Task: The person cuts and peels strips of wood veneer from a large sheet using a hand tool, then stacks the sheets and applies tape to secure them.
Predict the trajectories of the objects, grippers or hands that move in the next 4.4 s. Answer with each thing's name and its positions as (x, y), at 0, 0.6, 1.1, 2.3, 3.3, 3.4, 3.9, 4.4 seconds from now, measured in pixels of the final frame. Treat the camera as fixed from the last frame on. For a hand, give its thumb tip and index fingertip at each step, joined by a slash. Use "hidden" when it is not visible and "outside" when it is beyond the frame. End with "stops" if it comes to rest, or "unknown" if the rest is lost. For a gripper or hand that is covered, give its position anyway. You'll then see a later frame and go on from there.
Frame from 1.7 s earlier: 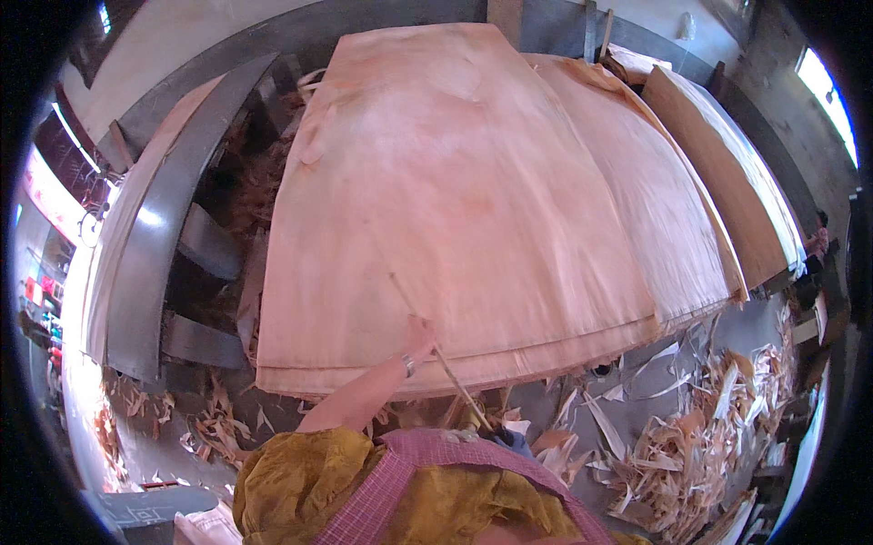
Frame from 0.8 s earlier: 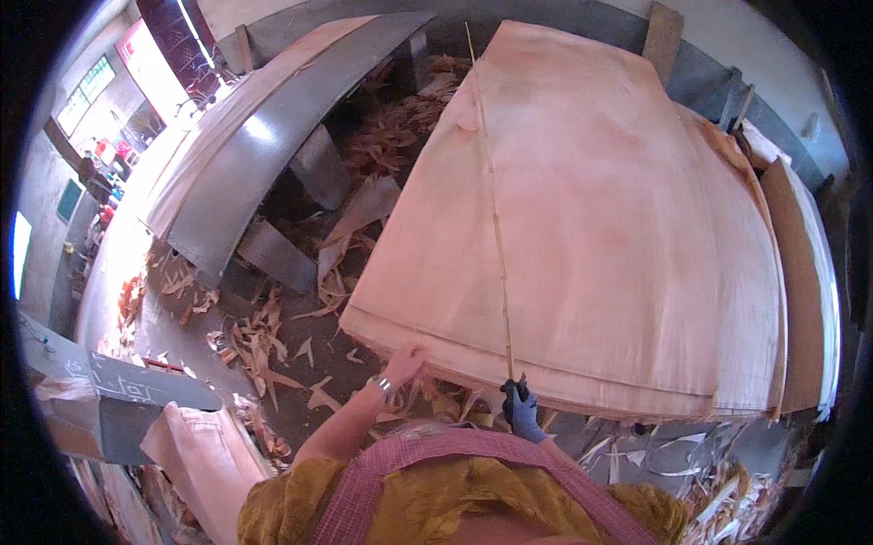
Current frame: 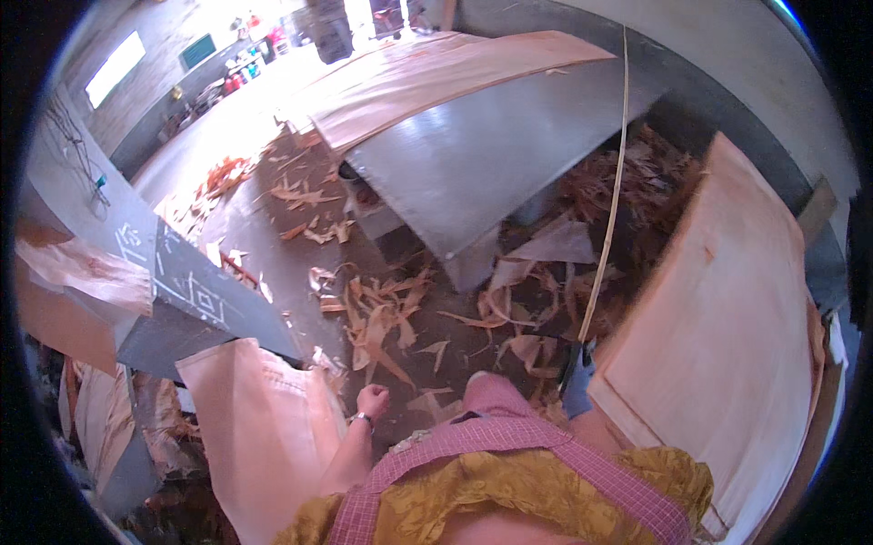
long bamboo stick: (618, 184) (424, 99) (359, 89) hidden (324, 74) (329, 78) hidden hidden
small cutting knife: (569, 365) (387, 208) hidden (340, 77) (318, 80) (323, 86) hidden hidden
large veneer sheets: (436, 79) (436, 79) (436, 79) (368, 67) (342, 53) (350, 55) (374, 89) (425, 82)
left hand: (386, 392)/(388, 392) (348, 187)/(352, 196) (324, 138)/(321, 147) (317, 116)/(321, 116) (304, 95)/(310, 105) (304, 98)/(313, 107) (276, 132)/(283, 137) (344, 115)/(345, 120)
right hand: (582, 343)/(575, 345) (396, 182)/(392, 188) (337, 157)/(357, 152) (333, 79)/(344, 77) (330, 64)/(336, 68) (337, 68)/(344, 67) (339, 190)/(347, 194) (422, 180)/(442, 196)

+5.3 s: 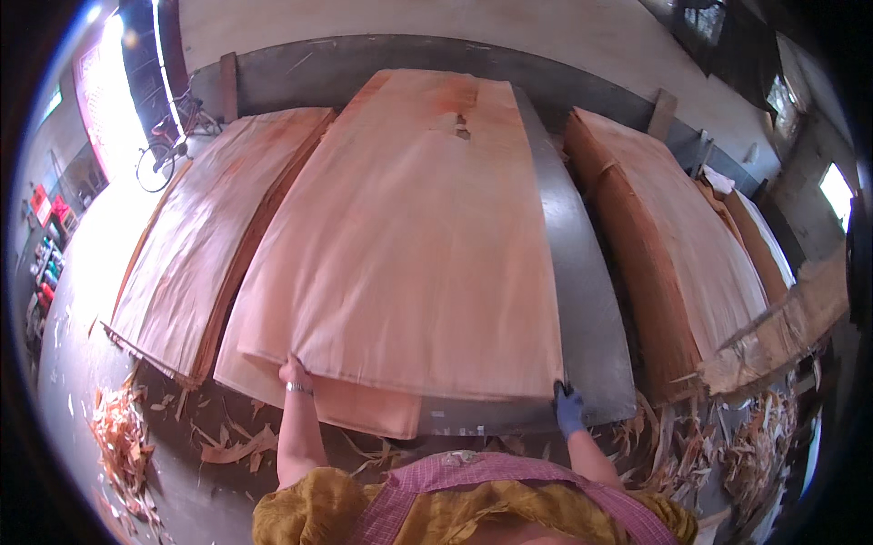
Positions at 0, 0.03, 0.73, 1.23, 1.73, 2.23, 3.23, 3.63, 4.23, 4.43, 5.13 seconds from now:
long bamboo stick: hidden hidden hidden (585, 400) (548, 272) (512, 265) (452, 245) stops
small cutting knife: hidden hidden hidden hidden hidden (523, 438) (596, 486) (669, 451) (669, 309) (648, 268) (614, 181)
large veneer sheets: (423, 232) (416, 240) (397, 256) (434, 245) (454, 258) (440, 265) (331, 207) stops
left hand: (289, 349)/(296, 357) (286, 357)/(293, 364) (317, 357)/(321, 366) (316, 356)/(321, 364) (297, 344)/(302, 348) (244, 325)/(250, 332) (534, 396)/(532, 391) (609, 350)/(607, 334) (600, 351)/(594, 338) (596, 325)/(588, 321) (552, 165)/(548, 158)
right hand: (556, 385)/(559, 394) (556, 391)/(559, 399) (516, 412)/(523, 411) (587, 423)/(588, 430) (559, 428)/(566, 427) (512, 433)/(511, 439) (599, 483)/(592, 485) (671, 447)/(665, 447) (670, 311)/(666, 312) (649, 270)/(645, 270) (613, 182)/(615, 180)

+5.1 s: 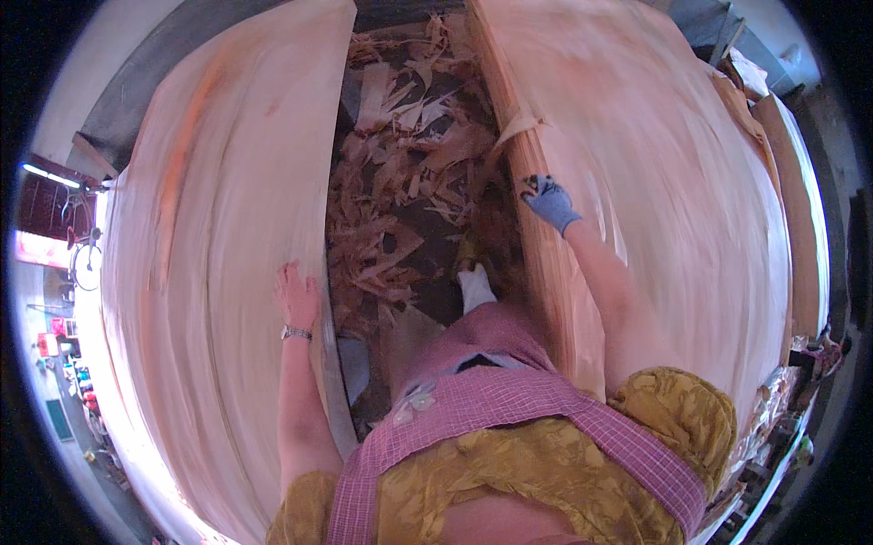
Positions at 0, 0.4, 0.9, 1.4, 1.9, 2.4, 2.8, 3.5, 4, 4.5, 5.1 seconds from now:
small cutting knife: (529, 187) (522, 145) (530, 135) (503, 131) outside outside outside outside (440, 2) (420, 21) (397, 44)
veneer patch piece: (375, 95) (375, 95) (375, 95) (375, 95) (375, 95) (375, 95) (375, 95) (375, 95) (375, 95) (383, 93) (372, 36)
left hand: (307, 277)/(294, 260) (310, 263)/(289, 256) (294, 185)/(286, 182) (313, 77)/(311, 72) (318, 27)/(312, 20) (304, 26)/(295, 24) stops
right hand: (525, 194)/(535, 181) (529, 148)/(532, 137) (530, 138)/(531, 138) (502, 130)/(506, 124) outside outside outside outside (437, 4)/outside (377, 106)/(383, 106) (393, 42)/(394, 45)

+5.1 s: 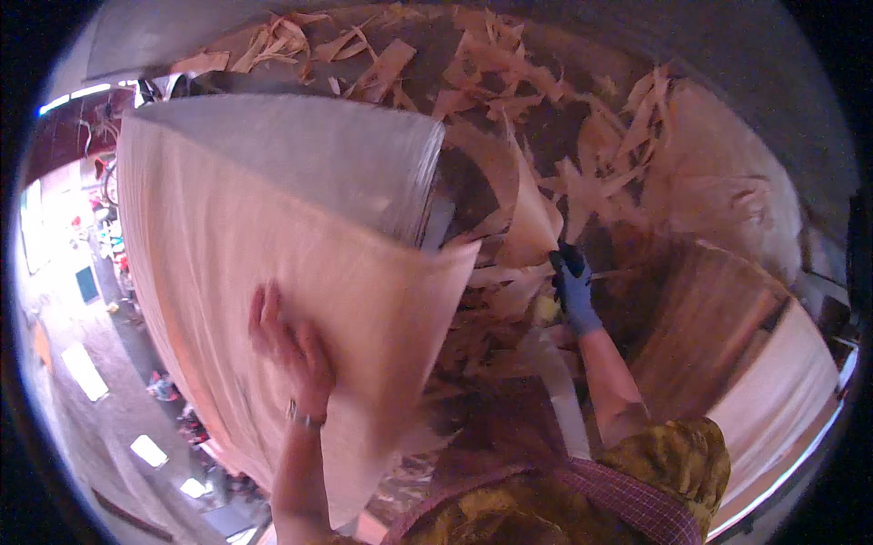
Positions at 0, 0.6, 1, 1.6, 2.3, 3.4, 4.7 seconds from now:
small cutting knife: (559, 270) outside (244, 537) (243, 497) (317, 497) (338, 517) (338, 503)
veneer patch piece: (522, 204) outside (239, 532) (290, 524) (342, 507) (338, 524) (343, 510)
left hand: (306, 326)/(272, 292) outside (186, 543)/(184, 534) (291, 544)/(292, 539) (342, 517)/(348, 515) (341, 521)/(333, 530) (344, 516)/(332, 516)
right hand: (555, 257)/(554, 253) outside (274, 542)/(260, 515) (255, 501)/(252, 496) (324, 501)/(320, 495) (338, 517)/(337, 515) (344, 507)/(336, 501)

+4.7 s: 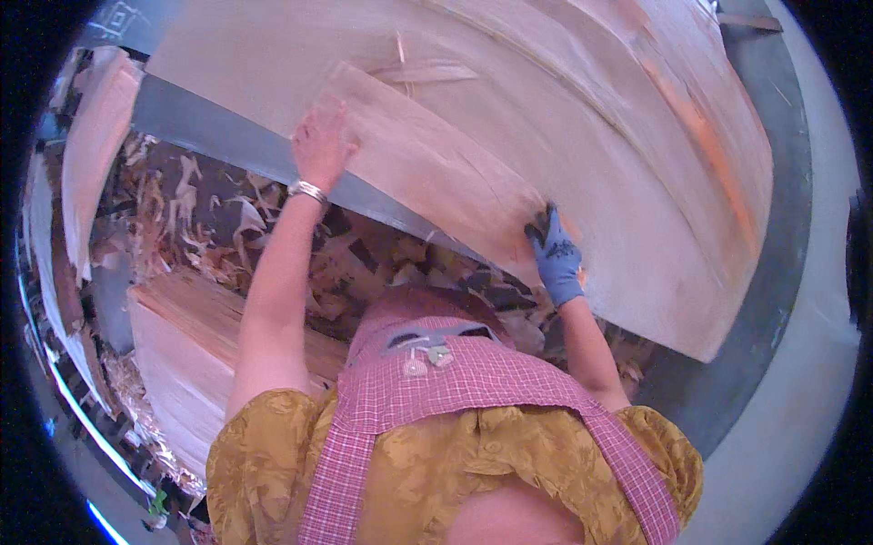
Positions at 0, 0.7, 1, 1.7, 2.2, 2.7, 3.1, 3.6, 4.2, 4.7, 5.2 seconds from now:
small cutting knife: (542, 221) (618, 214) (647, 212) (651, 281) outside hidden hidden (170, 46) (371, 175) (373, 180) (396, 210)
white tape strip: hidden hidden hidden hidden hidden hidden hidden (163, 65) (347, 155) (354, 165) (412, 177)
left hand: (351, 144)/(344, 109) (355, 146)/(355, 132) (352, 147)/(349, 132) unknown
right hand: (537, 235)/(549, 219) (659, 303)/(669, 303) (639, 223)/(653, 206) (638, 277)/(658, 280) outside unknown

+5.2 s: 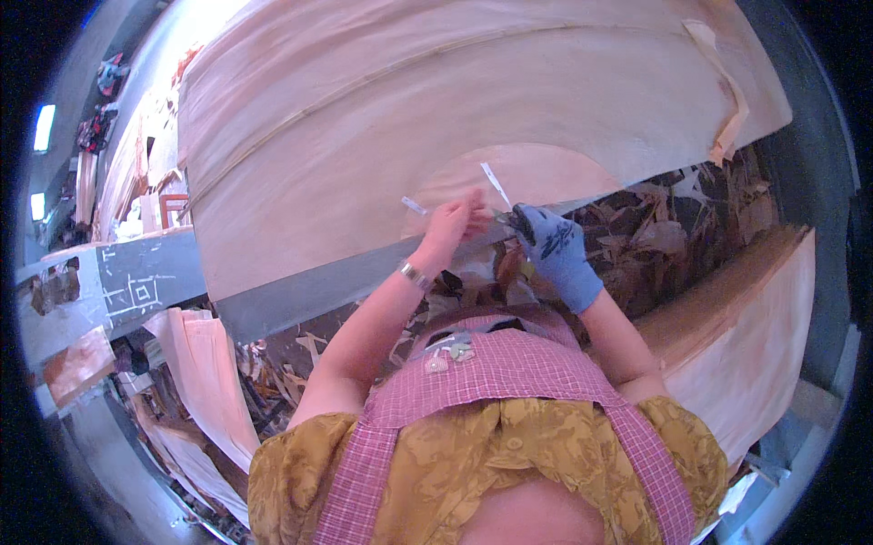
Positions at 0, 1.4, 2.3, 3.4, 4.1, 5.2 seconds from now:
small cutting knife: (507, 219) (616, 188) (623, 205) (562, 154) (589, 159) (580, 179)
white tape strip: (496, 187) (587, 176) (604, 194) (558, 158) (538, 268) (538, 268)
left hand: (475, 197)/(481, 211) (568, 191)/(578, 173) (578, 202)/(605, 179) (536, 177)/(547, 146) (460, 128)/(448, 121) (540, 215)/(509, 201)
right hand: (524, 228)/(523, 213) (603, 192)/(597, 194) (607, 208)/(603, 215) (559, 166)/(565, 168) (582, 193)/(578, 169) (594, 191)/(588, 175)

